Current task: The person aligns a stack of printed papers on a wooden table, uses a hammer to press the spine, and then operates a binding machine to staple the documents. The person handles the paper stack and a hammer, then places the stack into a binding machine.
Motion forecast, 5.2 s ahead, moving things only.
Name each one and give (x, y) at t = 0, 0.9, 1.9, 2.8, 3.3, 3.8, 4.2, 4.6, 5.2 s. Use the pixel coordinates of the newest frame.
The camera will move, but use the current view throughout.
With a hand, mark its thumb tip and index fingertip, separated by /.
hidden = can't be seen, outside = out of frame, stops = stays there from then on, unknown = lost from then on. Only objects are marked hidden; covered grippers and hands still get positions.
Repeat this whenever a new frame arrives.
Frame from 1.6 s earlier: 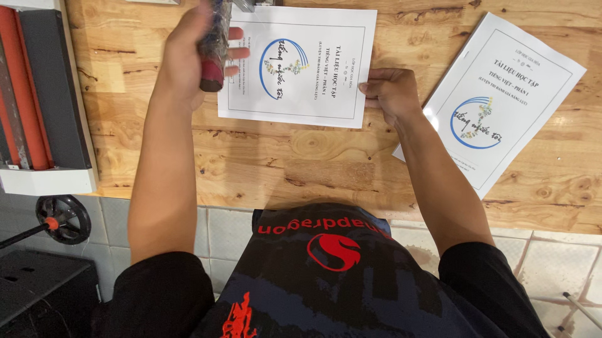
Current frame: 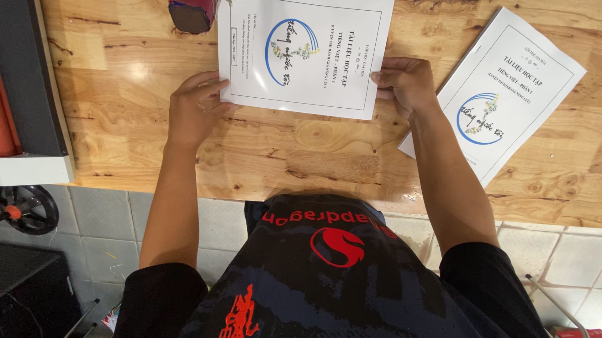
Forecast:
white printed booklet: (303, 54) (302, 50) (303, 52) (307, 50) (253, 63) (244, 56) (243, 53) (240, 48) (236, 46)
heavy-duty stapler with blue and red lever: (193, 11) (205, 33) outside outside stops
left hand: (234, 107)/(227, 81) outside (246, 19)/outside (233, 43)/(225, 43) (197, 65)/(190, 42) (187, 57)/(182, 32) (184, 54)/(187, 36) (178, 47)/(185, 34) (176, 43)/(183, 31)
right hand: (374, 75)/(373, 64) (370, 77)/(370, 66) (366, 76)/(364, 67) (374, 80)/(373, 67) (331, 89)/(330, 72) (322, 83)/(330, 65) (319, 78)/(334, 60) (318, 80)/(330, 61) (310, 32)/outside

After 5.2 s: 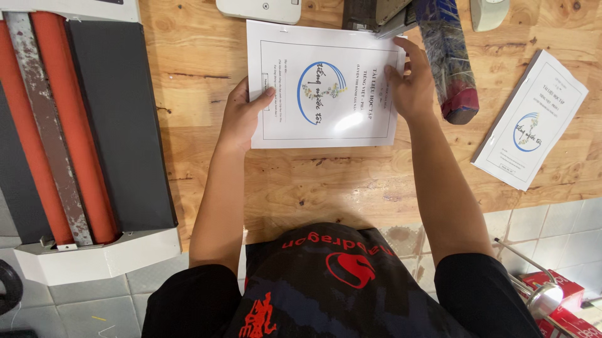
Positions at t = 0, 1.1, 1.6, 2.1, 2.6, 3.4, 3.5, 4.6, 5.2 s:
white printed booklet: (325, 86) (324, 86) (325, 86) (327, 85) (328, 86) (325, 91) (328, 87) (369, 148) (393, 159)
heavy-duty stapler with blue and red lever: (423, 28) (423, 28) (415, 19) (412, 19) (412, 18) (406, 17) (410, 8) (383, 41) (383, 41)
left hand: (274, 89)/(273, 75) (272, 87)/(275, 78) (272, 87)/(276, 80) (274, 85)/(278, 79) (276, 88)/(279, 80) (277, 92)/(269, 69) (277, 89)/(264, 59) (321, 147)/(310, 120) (336, 194)/(346, 185)
right hand: (389, 70)/(397, 42) (433, 27)/(450, 2) (423, 71)/(456, 3) (417, 86)/(461, 9) (415, 88)/(461, 11) (396, 93)/(445, 38) (410, 85)/(455, 12) (425, 138)/(427, 131) (458, 151)/(456, 149)

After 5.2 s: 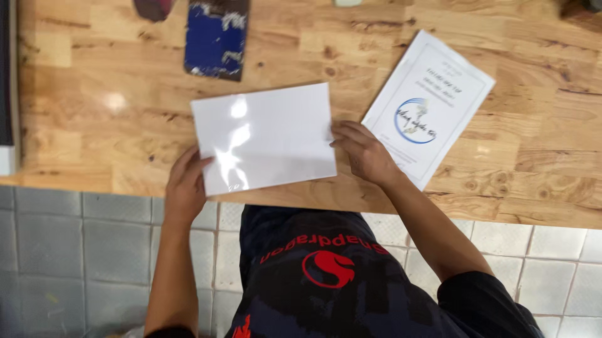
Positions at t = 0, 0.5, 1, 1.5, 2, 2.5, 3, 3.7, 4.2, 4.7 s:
white printed booklet: (265, 138) (261, 146) (261, 150) (268, 133) (289, 130) (280, 134) stops
yellow-handled hammer: hidden hidden hidden (409, 98) (360, 220) (330, 236) (328, 232) (322, 226) (298, 217) (311, 221)
left hand: (201, 167)/(210, 158) (252, 195)/(231, 171) (249, 197)/(251, 190) (246, 187)/(247, 183) (259, 190)/(262, 188) (239, 170)/(236, 165) (242, 170)/(242, 162) (242, 167)/(241, 160) (241, 164)/(240, 157) (240, 162)/(239, 156)
right hand: (349, 143)/(340, 138) outside unknown

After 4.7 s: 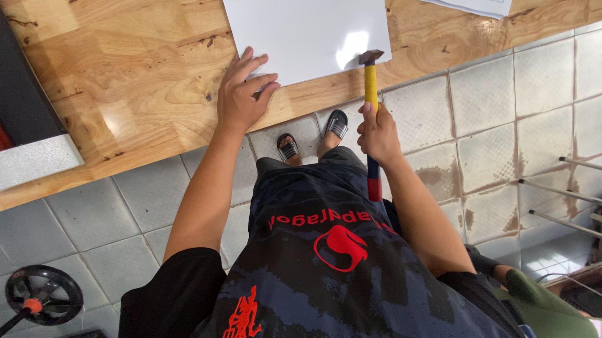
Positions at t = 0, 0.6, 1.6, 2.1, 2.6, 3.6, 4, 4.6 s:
white printed booklet: (309, 32) (307, 31) (311, 16) (311, 22) (313, 26) (313, 23) (310, 20) (309, 24)
yellow-handled hammer: (373, 119) (377, 118) (323, 126) (322, 123) (317, 118) (312, 129) stops
left hand: (278, 85)/(275, 78) (276, 84)/(273, 75) (265, 84)/(263, 74) (266, 78)/(265, 70) (267, 78)/(265, 69) (264, 83)/(254, 67) (263, 84)/(252, 68) (260, 88)/(247, 70)
right hand: (369, 104)/(363, 114) (373, 102)/(365, 115) (313, 105)/(308, 116) (305, 109)/(315, 100) (304, 115)/(317, 99) (307, 111)/(300, 103) (308, 108)/(296, 109) (305, 108)/(294, 112)

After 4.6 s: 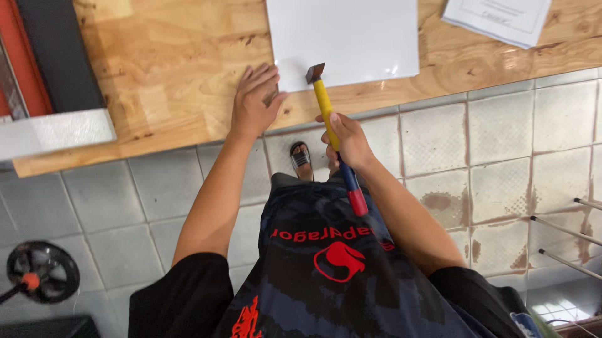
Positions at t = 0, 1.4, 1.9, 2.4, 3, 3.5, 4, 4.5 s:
white printed booklet: (343, 38) (353, 14) outside (467, 5) (471, 4) outside outside outside
white printed booklet: (497, 17) (497, 17) hidden hidden hidden outside outside outside
yellow-handled hammer: (334, 134) hidden hidden hidden hidden hidden outside outside
left hand: (289, 92)/(279, 74) (332, 43)/(344, 20) (409, 0)/outside (425, 10)/outside outside outside outside outside

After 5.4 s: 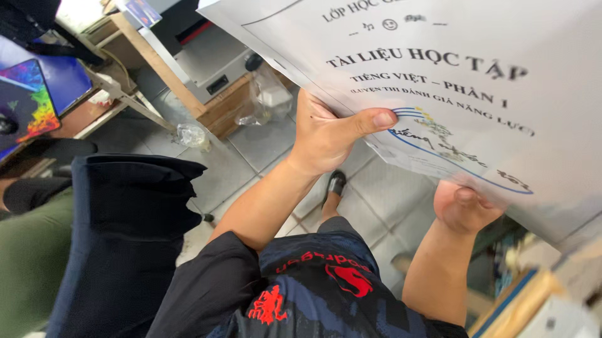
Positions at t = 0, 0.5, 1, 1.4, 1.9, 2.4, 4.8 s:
white printed booklet: (437, 99) outside (261, 57) (245, 67) (235, 53) (232, 45) hidden
left hand: (387, 121)/(387, 93) outside (233, 82)/(224, 88) (234, 105)/(223, 113) (233, 96)/(210, 95) (222, 86)/(199, 80) unknown
right hand: (462, 194)/(498, 168) outside (284, 44)/(282, 41) (269, 53)/(270, 39) (261, 36)/(261, 17) (262, 31)/(259, 14) (265, 36)/(276, 38)

